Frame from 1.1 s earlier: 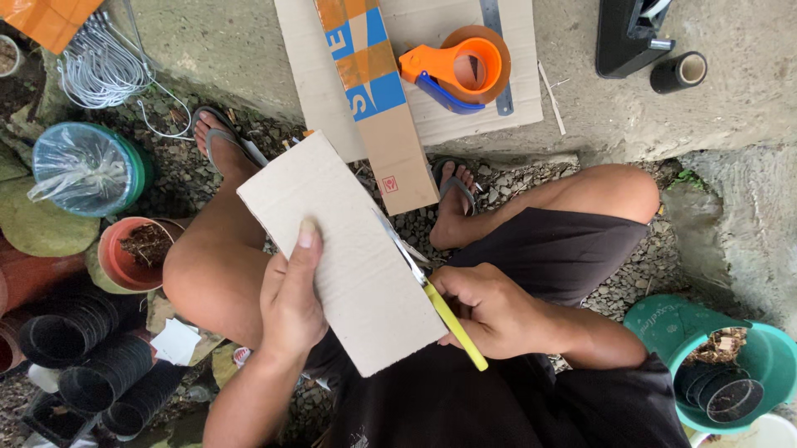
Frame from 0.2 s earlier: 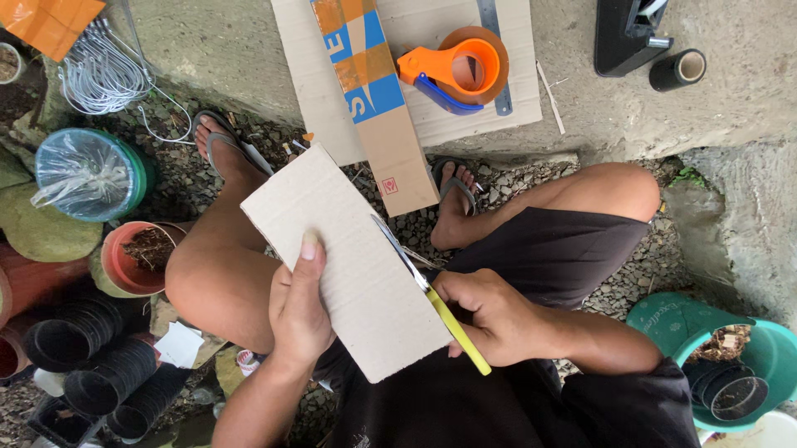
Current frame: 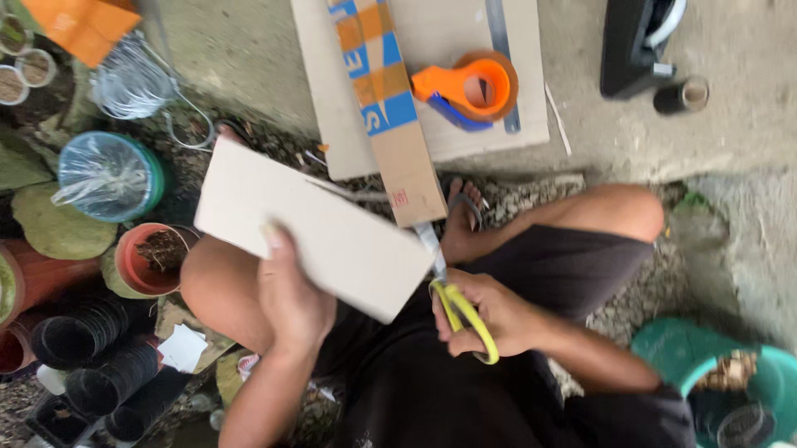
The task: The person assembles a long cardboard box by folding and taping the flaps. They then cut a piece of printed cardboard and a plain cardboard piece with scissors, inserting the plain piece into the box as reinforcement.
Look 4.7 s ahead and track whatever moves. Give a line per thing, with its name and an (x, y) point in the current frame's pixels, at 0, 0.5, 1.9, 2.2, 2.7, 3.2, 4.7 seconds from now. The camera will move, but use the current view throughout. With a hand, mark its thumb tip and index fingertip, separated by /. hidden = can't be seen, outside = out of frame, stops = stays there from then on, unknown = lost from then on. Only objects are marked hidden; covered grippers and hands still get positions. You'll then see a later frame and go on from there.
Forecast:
small cardboard piece with white label side: (314, 229) (392, 220) (393, 312) (391, 318) (392, 317) (397, 324) (422, 342)
yellow-handled scissors: (443, 286) (512, 216) (457, 307) (455, 310) (456, 306) (454, 312) (453, 278)
left hand: (275, 243)/(306, 222) (339, 243)/(339, 215) (345, 298)/(351, 281) (347, 302)/(352, 284) (348, 298)/(355, 283) (353, 304)/(359, 288) (382, 319)/(391, 304)
right hand: (440, 355)/(437, 316) (456, 252)/(453, 232) (466, 387)/(465, 316) (462, 395)/(472, 323) (458, 385)/(478, 325) (452, 371)/(474, 332) (449, 316)/(458, 312)

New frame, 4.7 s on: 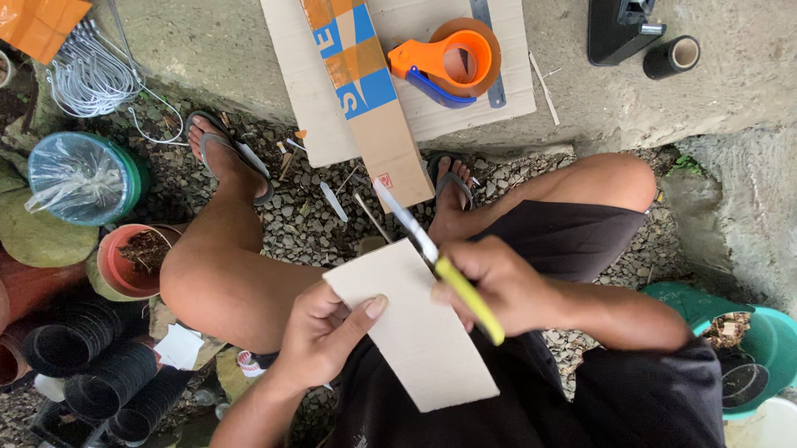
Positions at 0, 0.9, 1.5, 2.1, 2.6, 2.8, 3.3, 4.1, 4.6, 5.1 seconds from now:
small cardboard piece with white label side: (413, 326) (332, 192) (434, 174) (359, 263) (497, 171) (502, 162) (430, 213) (425, 180) (430, 91) (470, 75)
yellow-handled scissors: (438, 260) outside outside outside outside outside outside hidden hidden hidden
long taped cardboard box: (359, 75) (359, 75) (359, 75) (299, 34) (306, 71) (313, 68) (327, 61) outside (382, 153) (311, 133)
left hand: (371, 306)/(380, 290) (294, 205)/(294, 196) (361, 130)/(330, 114) (356, 120)/(325, 112) (333, 164)/(322, 137) (340, 200)/(322, 151) (384, 231)/(367, 176) (261, 111)/(247, 66) (293, 207)/(320, 176) (350, 182)/(330, 148)
right hand: (438, 298)/(448, 293) outside (436, 166)/(433, 163) (379, 271)/(392, 261) (509, 171)/(501, 150) (516, 164)/(509, 140) (448, 218)/(435, 198) (437, 181)/(421, 132) (459, 82)/(428, 56) (490, 103)/(490, 77)

